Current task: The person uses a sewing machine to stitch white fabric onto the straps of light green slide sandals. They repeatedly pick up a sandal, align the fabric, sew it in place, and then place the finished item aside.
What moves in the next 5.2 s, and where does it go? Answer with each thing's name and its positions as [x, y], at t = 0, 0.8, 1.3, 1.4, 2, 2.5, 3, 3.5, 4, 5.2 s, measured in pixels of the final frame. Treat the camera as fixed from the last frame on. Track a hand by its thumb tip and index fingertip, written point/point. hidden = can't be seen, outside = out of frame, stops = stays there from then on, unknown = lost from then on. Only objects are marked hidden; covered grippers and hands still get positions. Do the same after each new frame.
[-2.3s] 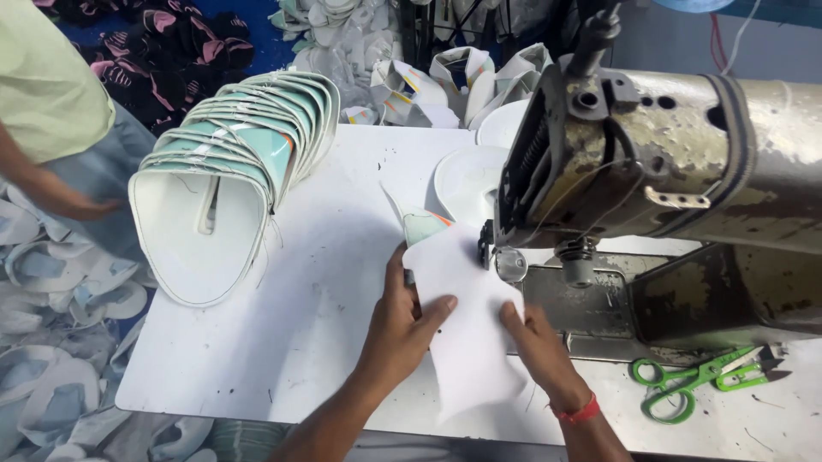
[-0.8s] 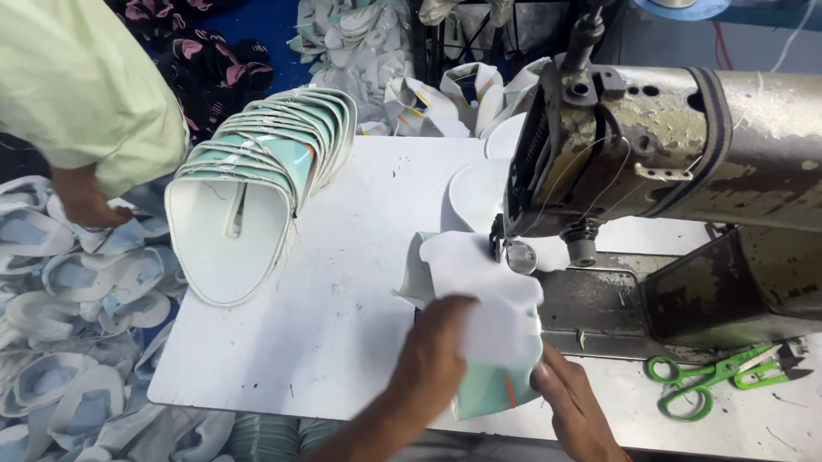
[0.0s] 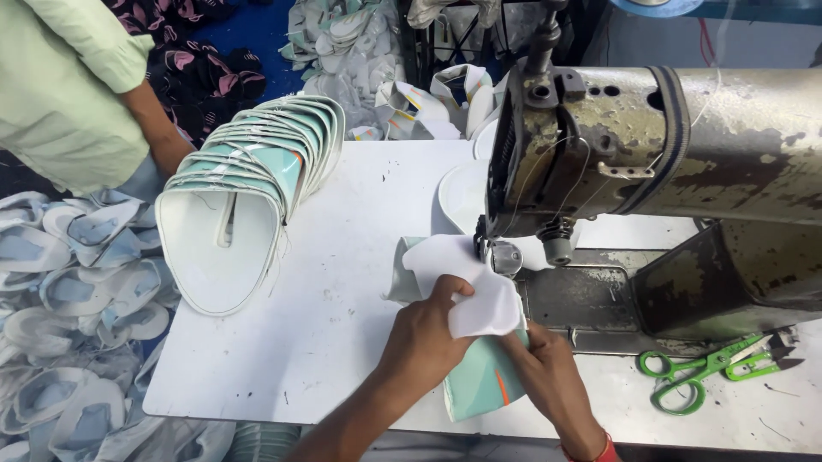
left hand: [483, 328]/[461, 290] [457, 326]/[463, 287] [457, 327]/[463, 283] [456, 325]/[463, 281] [452, 327]/[454, 290] [452, 336]/[452, 300] [449, 332]/[450, 296] [446, 331]/[447, 312] [478, 324]/[457, 285] [455, 319]/[465, 270]
right hand: [504, 331]/[493, 331] [508, 330]/[498, 328] [508, 331]/[499, 331] [512, 332]/[503, 332] [523, 322]/[523, 328] [528, 322]/[522, 321] [526, 315]/[525, 318] [526, 316]/[525, 317] [507, 325]/[504, 347] [512, 314]/[503, 328]

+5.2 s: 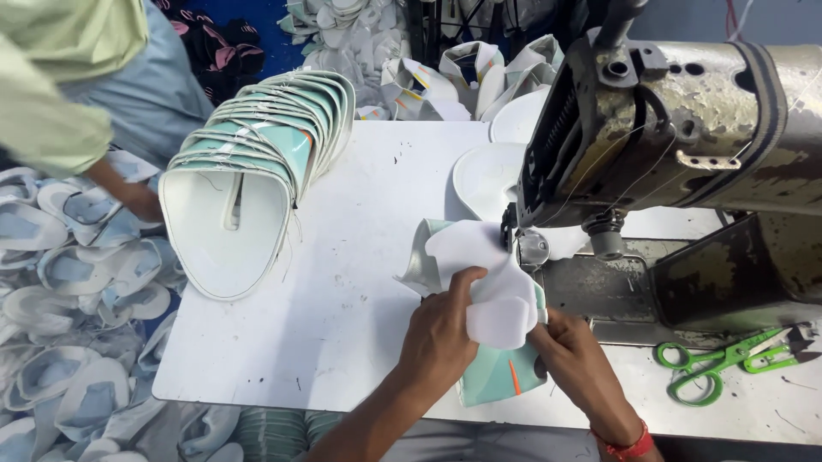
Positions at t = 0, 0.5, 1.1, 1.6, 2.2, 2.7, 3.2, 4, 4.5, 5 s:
white fabric piece: [488, 280] [491, 300] [504, 310] [485, 282] [487, 251] [484, 236] [485, 242] [481, 244] [482, 266] [485, 294]
light green sandal upper: [501, 370] [506, 381] [547, 308] [504, 363] [431, 304] [433, 293] [433, 299] [432, 301] [441, 336] [407, 278]
left hand: [465, 325]/[477, 273] [492, 325]/[510, 275] [519, 355]/[523, 297] [494, 320]/[508, 273] [471, 288]/[512, 276] [469, 280]/[503, 268] [475, 288]/[507, 273] [473, 290]/[510, 272] [484, 300]/[513, 276] [498, 318]/[517, 301]
right hand: [525, 320]/[514, 334] [532, 325]/[523, 340] [548, 331]/[542, 344] [521, 323]/[509, 326] [479, 298]/[467, 288] [480, 280]/[467, 269] [476, 286]/[465, 270] [473, 283]/[464, 274] [494, 300]/[482, 293] [503, 345]/[490, 322]

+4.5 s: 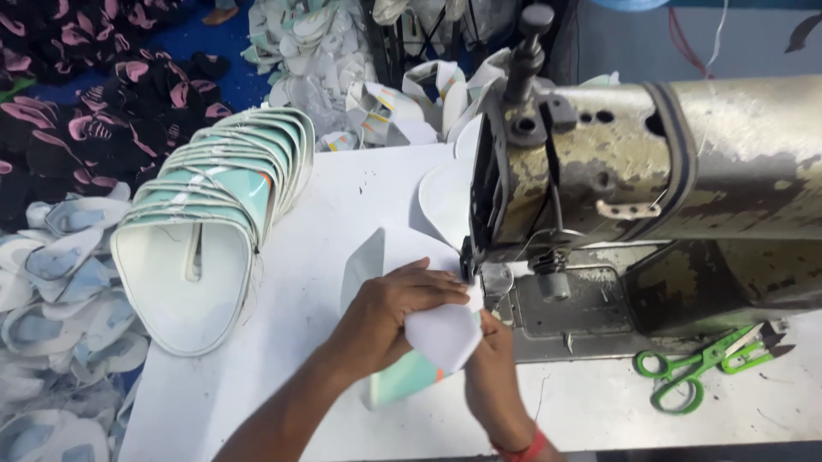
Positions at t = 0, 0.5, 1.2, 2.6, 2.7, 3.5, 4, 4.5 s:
white fabric piece: [434, 295] [440, 324] [439, 313] [441, 311] [441, 310] [441, 300] [453, 308] [461, 312]
light green sandal upper: [401, 370] [365, 309] [365, 291] [365, 302] [364, 302] [366, 294] [449, 379] [409, 347]
left hand: [439, 330]/[466, 305] [456, 348]/[473, 329] [447, 339]/[466, 325] [448, 329]/[471, 313] [448, 331]/[470, 312] [450, 326]/[469, 314] [439, 333]/[467, 296] [497, 355]/[499, 326]
right hand: [458, 324]/[446, 316] [471, 368]/[459, 343] [452, 355]/[447, 325] [445, 354]/[437, 337] [446, 352]/[437, 336] [447, 346]/[442, 324] [480, 358]/[479, 339] [517, 355]/[507, 325]

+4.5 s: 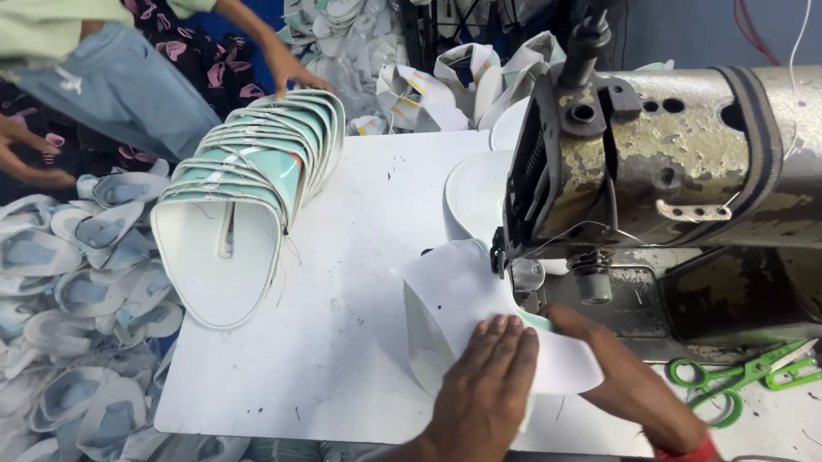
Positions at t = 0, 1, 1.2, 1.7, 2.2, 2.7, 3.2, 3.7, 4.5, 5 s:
white fabric piece: [485, 314] [476, 279] [470, 274] [466, 263] [465, 259] [468, 269] [471, 273] [472, 273] [483, 247] [459, 257]
light green sandal upper: [429, 346] [417, 316] [407, 317] [409, 309] [408, 305] [413, 301] [413, 306] [419, 299] [431, 305] [467, 337]
left hand: [523, 362]/[526, 332] [506, 350]/[504, 296] [493, 347]/[491, 291] [466, 333]/[479, 286] [468, 326]/[486, 293] [476, 325]/[495, 301] [478, 337]/[501, 321] [476, 343]/[498, 323] [464, 256]/[454, 247] [446, 286]/[445, 268]
right hand: [542, 361]/[533, 329] [517, 336]/[514, 298] [510, 343]/[499, 298] [493, 335]/[485, 311] [481, 336]/[475, 313] [486, 339]/[479, 329] [513, 349]/[485, 326] [512, 334]/[486, 344] [508, 294]/[486, 318] [512, 319]/[494, 334]

